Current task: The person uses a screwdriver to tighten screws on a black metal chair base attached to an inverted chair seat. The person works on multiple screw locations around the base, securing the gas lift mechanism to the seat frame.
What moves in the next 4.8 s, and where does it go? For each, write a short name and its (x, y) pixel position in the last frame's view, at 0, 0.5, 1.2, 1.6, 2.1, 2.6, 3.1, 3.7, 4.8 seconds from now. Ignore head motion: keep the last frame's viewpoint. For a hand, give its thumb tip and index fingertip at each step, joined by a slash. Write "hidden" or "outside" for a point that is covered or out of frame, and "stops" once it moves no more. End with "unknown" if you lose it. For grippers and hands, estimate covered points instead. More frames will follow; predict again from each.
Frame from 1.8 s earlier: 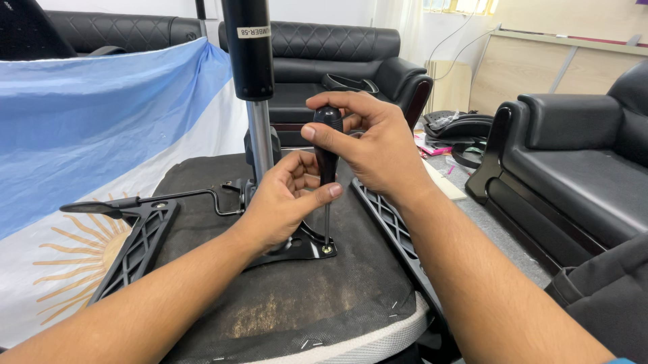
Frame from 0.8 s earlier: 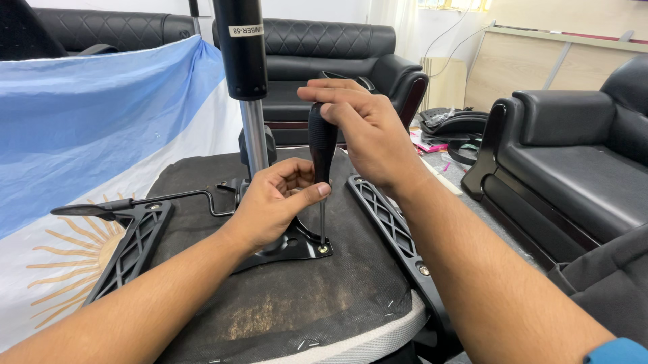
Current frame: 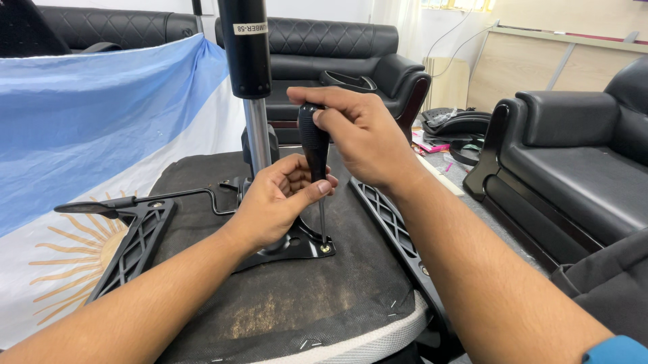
black-handled screwdriver: (317, 166) (322, 164) (320, 165) (325, 165) (325, 164) (327, 165) stops
left hand: (329, 185)/(330, 175) (328, 188)/(325, 173) (327, 181)/(327, 170) (330, 190)/(328, 167) (322, 179)/(332, 169) (326, 186)/(343, 168) (331, 184)/(335, 167) (335, 189)/(329, 168) (323, 180)/(344, 174)
right hand: (315, 111)/(289, 92) (303, 118)/(303, 96) (305, 109)/(297, 99) (311, 124)/(307, 101) (323, 110)/(317, 87) (325, 105)/(316, 96) (312, 112)/(312, 98) (316, 120)/(319, 101) (304, 128)/(308, 100)

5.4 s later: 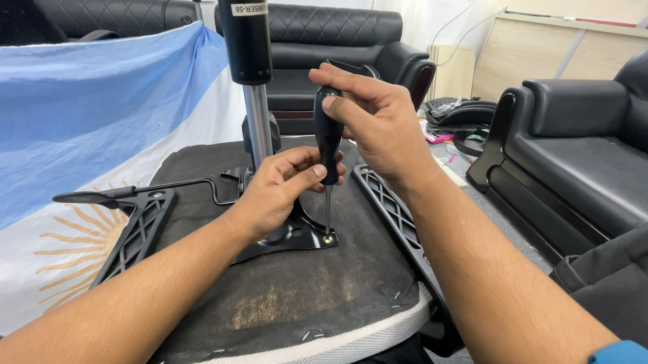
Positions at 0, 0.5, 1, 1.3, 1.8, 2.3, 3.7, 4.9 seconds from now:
left hand: (325, 168)/(341, 160) (336, 176)/(329, 153) (329, 164)/(324, 149) (340, 181)/(331, 152) (328, 171)/(340, 154) (336, 183)/(337, 166) (343, 193)/(344, 169) (341, 178)/(334, 152)
right hand: (329, 102)/(314, 75) (303, 117)/(311, 89) (341, 98)/(323, 69) (319, 113)/(322, 76) (334, 117)/(331, 71) (320, 118)/(337, 86) (319, 112)/(322, 79) (312, 128)/(320, 95)

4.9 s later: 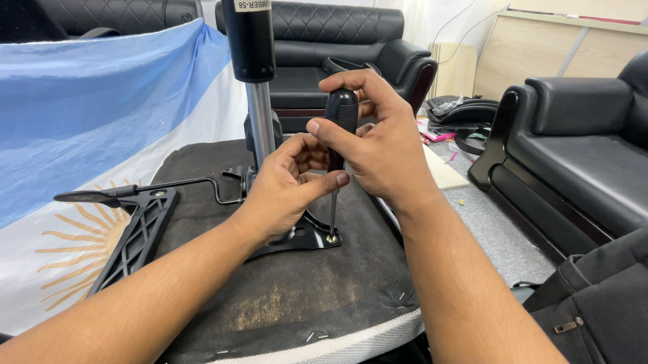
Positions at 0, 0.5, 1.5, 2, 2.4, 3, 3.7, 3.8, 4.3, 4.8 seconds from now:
left hand: (344, 178)/(338, 151) (330, 165)/(348, 155) (325, 162)/(323, 133) (339, 175)/(335, 147) (342, 179)/(342, 152) (337, 181)/(348, 157) (343, 186)/(345, 159) (349, 187)/(346, 158) (336, 179)/(350, 157) (339, 207)/(340, 197)
right hand: (316, 127)/(324, 93) (343, 127)/(332, 74) (337, 120)/(331, 79) (342, 107)/(326, 77) (321, 118)/(331, 81) (323, 114)/(328, 89) (323, 116)/(333, 87) (324, 117)/(339, 90) (339, 115)/(332, 71) (340, 127)/(341, 69)

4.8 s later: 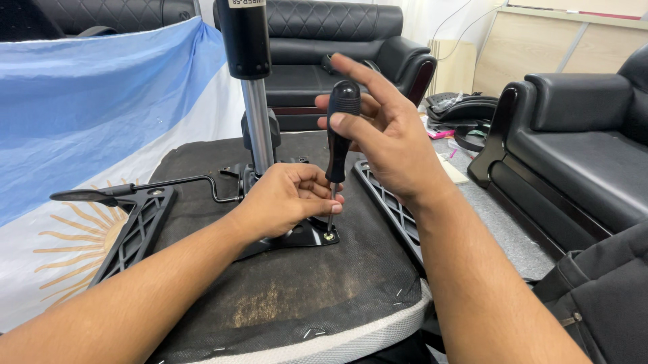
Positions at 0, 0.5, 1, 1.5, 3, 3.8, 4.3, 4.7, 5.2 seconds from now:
black-handled screwdriver: (338, 151) (334, 150) (336, 149) (339, 151) (337, 152) (332, 152) (338, 152) (329, 152) (325, 152)
left hand: (336, 205)/(338, 195) (334, 206)/(339, 197) (332, 206)/(341, 199) (331, 207)/(345, 200) (327, 207)/(348, 201) (329, 204)/(347, 201) (338, 190)/(336, 164) (334, 177)/(341, 171) (319, 170)/(349, 168)
right hand: (337, 125)/(338, 66) (333, 166)/(331, 131) (321, 157)/(350, 50) (330, 148)/(332, 70) (317, 110)/(320, 84) (319, 101)/(312, 73) (309, 111)/(323, 86) (350, 108)/(305, 73) (318, 117)/(313, 77)

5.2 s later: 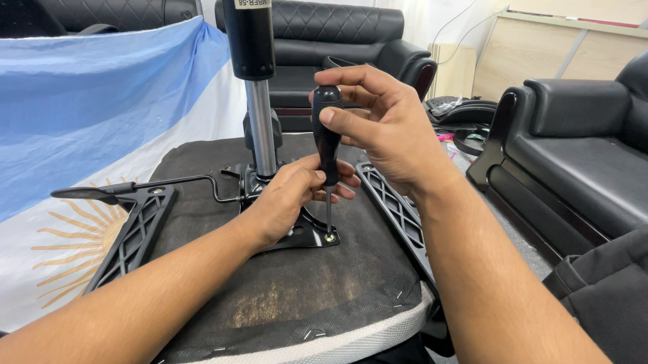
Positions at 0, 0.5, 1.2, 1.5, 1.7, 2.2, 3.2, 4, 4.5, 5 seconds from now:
black-handled screwdriver: (328, 153) (329, 152) (334, 157) (332, 153) (334, 157) (333, 156) (338, 156) (333, 154) (341, 155) (342, 153)
left hand: (322, 171)/(352, 169) (340, 175)/(340, 152) (344, 185)/(334, 160) (333, 178)/(341, 165) (331, 177)/(346, 170) (343, 176)/(337, 163) (337, 171)/(351, 164) (335, 169)/(342, 150) (329, 172)/(349, 157) (339, 178)/(351, 157)
right hand: (323, 118)/(318, 78) (312, 104)/(328, 78) (313, 124)/(320, 86) (333, 103)/(328, 64) (325, 114)/(316, 80) (306, 113)/(310, 90) (334, 102)/(324, 77) (333, 95)/(323, 76) (321, 109)/(321, 90) (362, 88)/(327, 68)

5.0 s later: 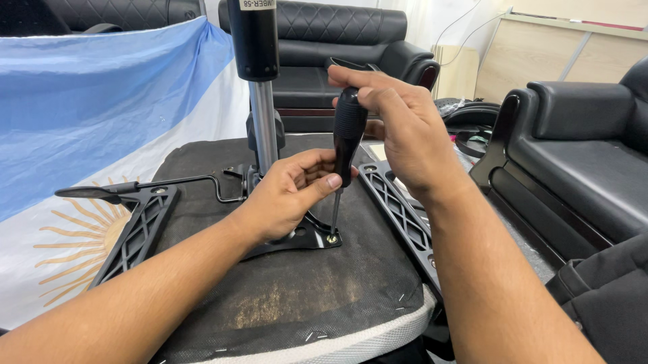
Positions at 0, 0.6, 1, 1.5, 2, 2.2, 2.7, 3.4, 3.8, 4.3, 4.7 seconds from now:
black-handled screwdriver: (344, 155) (340, 156) (339, 154) (350, 148) (386, 142) (389, 139) (393, 140) (398, 143) (383, 155) (374, 158) (375, 158)
left hand: (341, 180)/(354, 159) (345, 183)/(345, 161) (336, 177)/(349, 156) (307, 178)/(331, 148) (319, 225)/(319, 228) (320, 224)/(319, 226) (319, 222)/(333, 223) (314, 227)/(326, 242) (311, 223)/(325, 236) (309, 225)/(322, 241) (308, 228)/(323, 241)
right hand: (365, 90)/(331, 70) (325, 112)/(329, 86) (340, 103)/(321, 72) (347, 117)/(364, 48) (405, 94)/(422, 73) (410, 89)/(425, 71) (421, 92)/(439, 78) (427, 93)/(447, 80) (390, 111)/(408, 84) (379, 116)/(398, 88) (382, 112)/(399, 86)

